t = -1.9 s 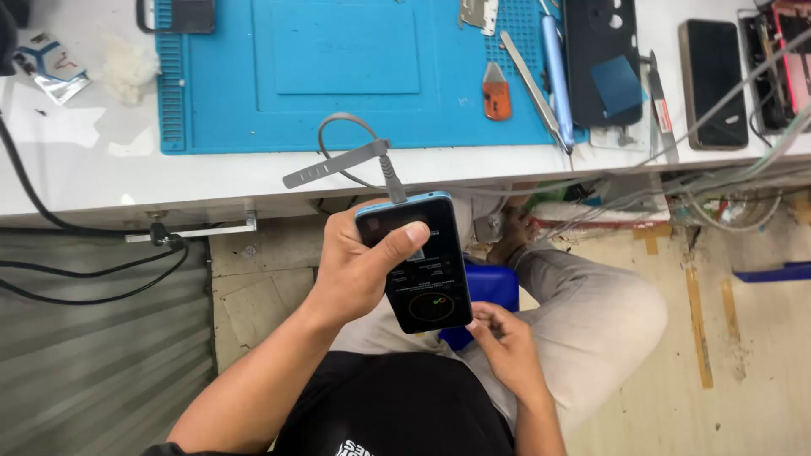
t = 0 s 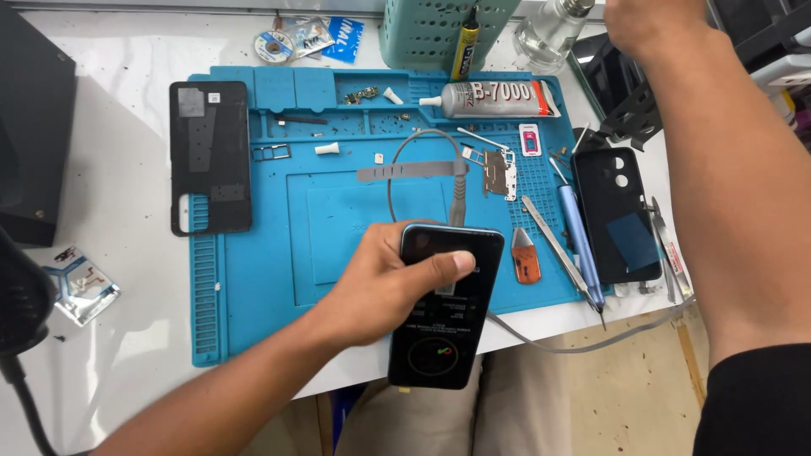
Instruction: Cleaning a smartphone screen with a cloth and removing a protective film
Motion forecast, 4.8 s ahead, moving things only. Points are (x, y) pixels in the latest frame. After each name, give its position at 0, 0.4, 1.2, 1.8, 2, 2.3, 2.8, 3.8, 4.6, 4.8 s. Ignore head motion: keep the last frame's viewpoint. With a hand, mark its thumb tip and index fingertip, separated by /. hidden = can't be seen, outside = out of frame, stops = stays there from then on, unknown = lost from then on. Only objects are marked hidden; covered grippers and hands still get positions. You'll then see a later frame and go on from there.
blue-edged smartphone: (444, 307) (431, 293) (431, 314) (427, 325) (421, 334) (422, 340) (429, 321) (409, 278) (419, 294) (422, 295)
gray charging cable with strap: (424, 132) (413, 134) (427, 151) (430, 162) (432, 173) (433, 178) (413, 150) (350, 165) (364, 167) (367, 143)
crumpled white tissue: hidden hidden (654, 18) (498, 270) (471, 286) (423, 275) (546, 273) (511, 235) stops
printed clear protective film: (442, 317) (429, 303) (429, 322) (423, 336) (419, 345) (420, 351) (426, 332) (409, 286) (440, 272) (448, 267)
left hand: (468, 262)/(454, 275) (454, 253)/(432, 268) (462, 276)/(451, 286) (460, 289)/(449, 301) (467, 297)/(452, 309) (450, 301)/(425, 311) (459, 282)/(446, 291) (414, 218)/(397, 230) (429, 228)/(422, 237) (433, 230)/(424, 240)

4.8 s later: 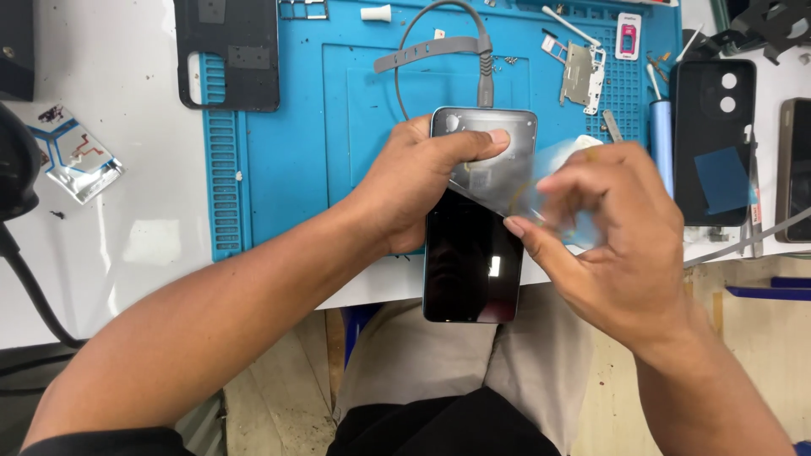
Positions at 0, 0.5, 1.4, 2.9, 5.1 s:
blue-edged smartphone: (479, 215) (476, 225) (503, 219) (454, 212) hidden
gray charging cable with strap: (441, 4) (445, 6) outside outside hidden
printed clear protective film: (520, 184) (481, 195) (538, 168) outside hidden
left hand: (506, 137)/(491, 149) (505, 137)/(472, 160) (504, 167)/(524, 136) (478, 176)/(484, 146) unknown
right hand: (517, 217)/(546, 186) (522, 215)/(500, 173) (554, 195)/(568, 201) outside (693, 347)/(693, 337)

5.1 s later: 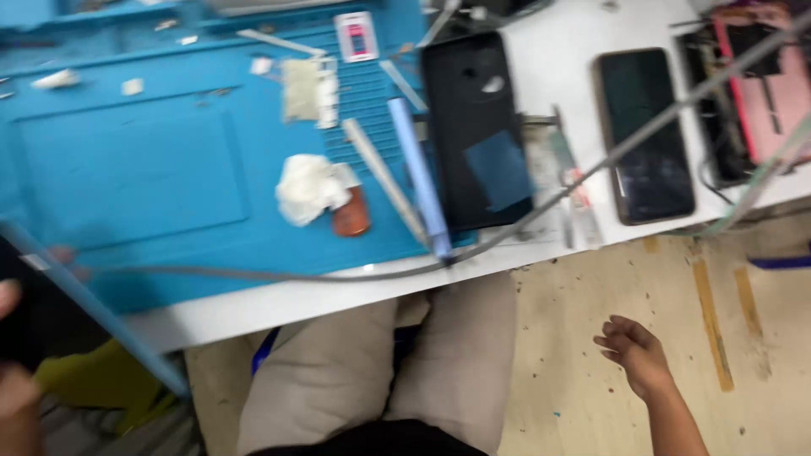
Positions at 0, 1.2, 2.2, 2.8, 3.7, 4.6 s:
crumpled white tissue: (312, 189) (361, 303) (315, 299) (258, 315) (213, 321) (333, 363)
right hand: (612, 332)/(613, 319) (77, 409)/(113, 377) (7, 414)/outside outside outside outside

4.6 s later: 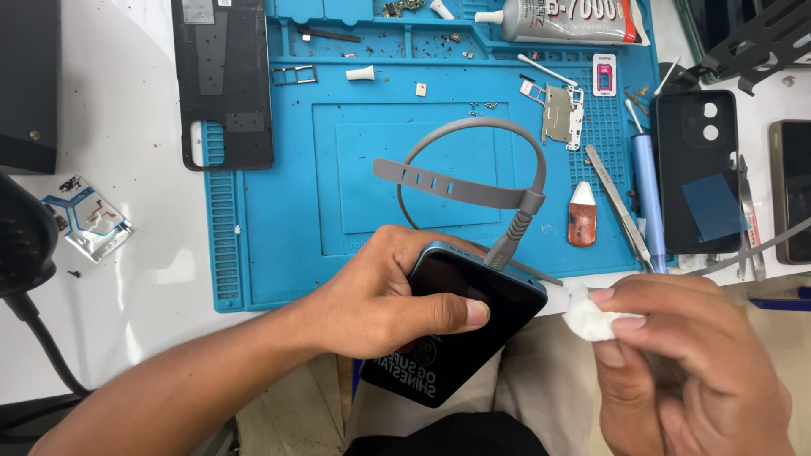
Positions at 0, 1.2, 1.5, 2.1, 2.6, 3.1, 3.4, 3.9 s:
blue-edged smartphone: (454, 324) (449, 319) (447, 309) (444, 296) (444, 298) (443, 288) (440, 281) (436, 277)
gray charging cable with strap: (475, 123) (439, 89) (431, 87) (428, 75) (430, 79) (420, 121) (416, 119) (418, 104)
crumpled white tissue: (592, 315) (510, 282) (489, 345) (476, 401) (568, 233) (502, 243) (485, 298) (467, 393)
left hand: (480, 308)/(485, 303) (474, 258)/(453, 252) (470, 244)/(448, 239) (464, 230)/(434, 228) (467, 238)/(443, 230) (463, 231)/(433, 235) (462, 224)/(423, 232) (454, 210)/(435, 214)
right hand: (614, 331)/(617, 328) (522, 303)/(524, 303) (512, 350)/(502, 361) (497, 415)/(497, 399) (562, 260)/(586, 204) (506, 257)/(510, 243) (503, 307)/(482, 306) (487, 413)/(473, 405)

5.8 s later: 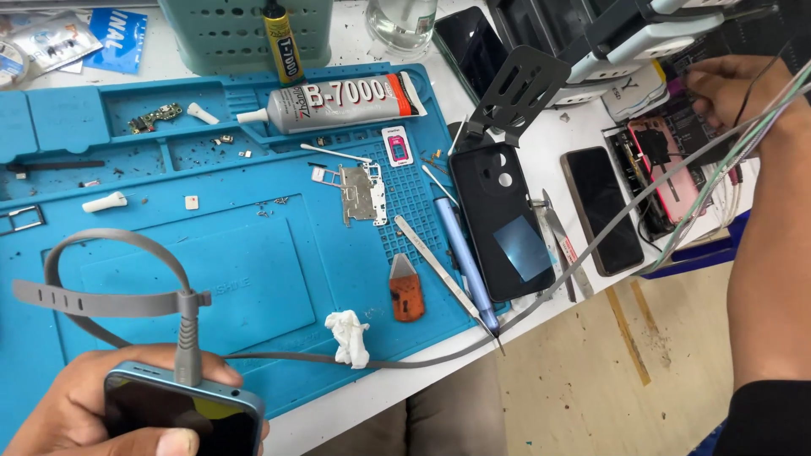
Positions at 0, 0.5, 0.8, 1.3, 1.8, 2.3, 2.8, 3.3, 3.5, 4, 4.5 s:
blue-edged smartphone: (180, 418) (192, 419) (198, 419) outside outside outside outside outside outside outside outside
gray charging cable with strap: (112, 234) (121, 264) (126, 272) (179, 249) outside outside outside (365, 454) (362, 452) (363, 441) (376, 434)
left hand: (206, 424)/(236, 380) (197, 439)/(234, 381) (206, 439)/(239, 390) outside/(274, 409) outside outside outside outside outside outside outside
right hand: (690, 76)/(688, 77) (697, 75)/(684, 79) (686, 86)/(693, 96) unknown

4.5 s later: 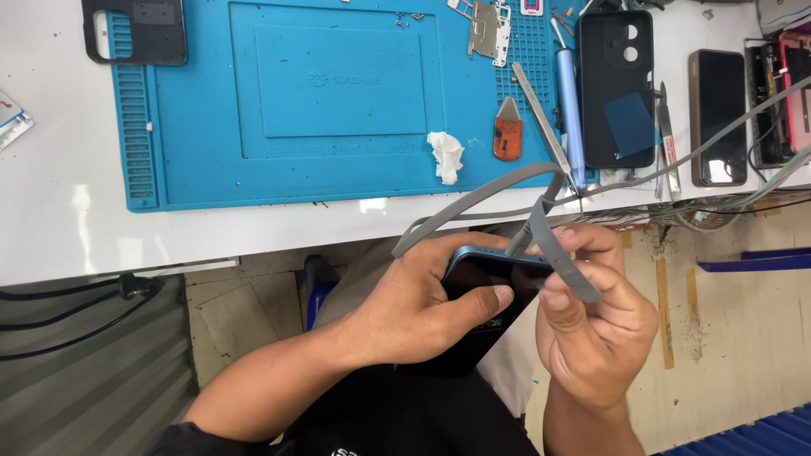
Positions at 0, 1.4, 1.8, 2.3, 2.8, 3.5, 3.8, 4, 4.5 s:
blue-edged smartphone: (479, 309) (482, 303) (488, 307) (501, 306) (499, 296) (499, 294) (500, 287) (497, 290) (498, 303)
gray charging cable with strap: (479, 195) (480, 198) (491, 214) (492, 260) (499, 261) (497, 228) (513, 303) (514, 324) (516, 398)
left hand: (503, 286)/(513, 255) (503, 284)/(508, 245) (511, 297)/(516, 259) (520, 305)/(536, 268) (520, 299)/(527, 277) (523, 286)/(535, 268) (513, 296)/(524, 264) (505, 299)/(521, 265) (492, 309)/(519, 253)
right hand: (554, 289)/(551, 279) (532, 269)/(541, 256) (534, 280)/(547, 265) (584, 311)/(563, 237) (547, 286)/(552, 273) (547, 261)/(548, 259) (542, 274)/(546, 260) (539, 275)/(536, 259) (528, 285)/(534, 257)

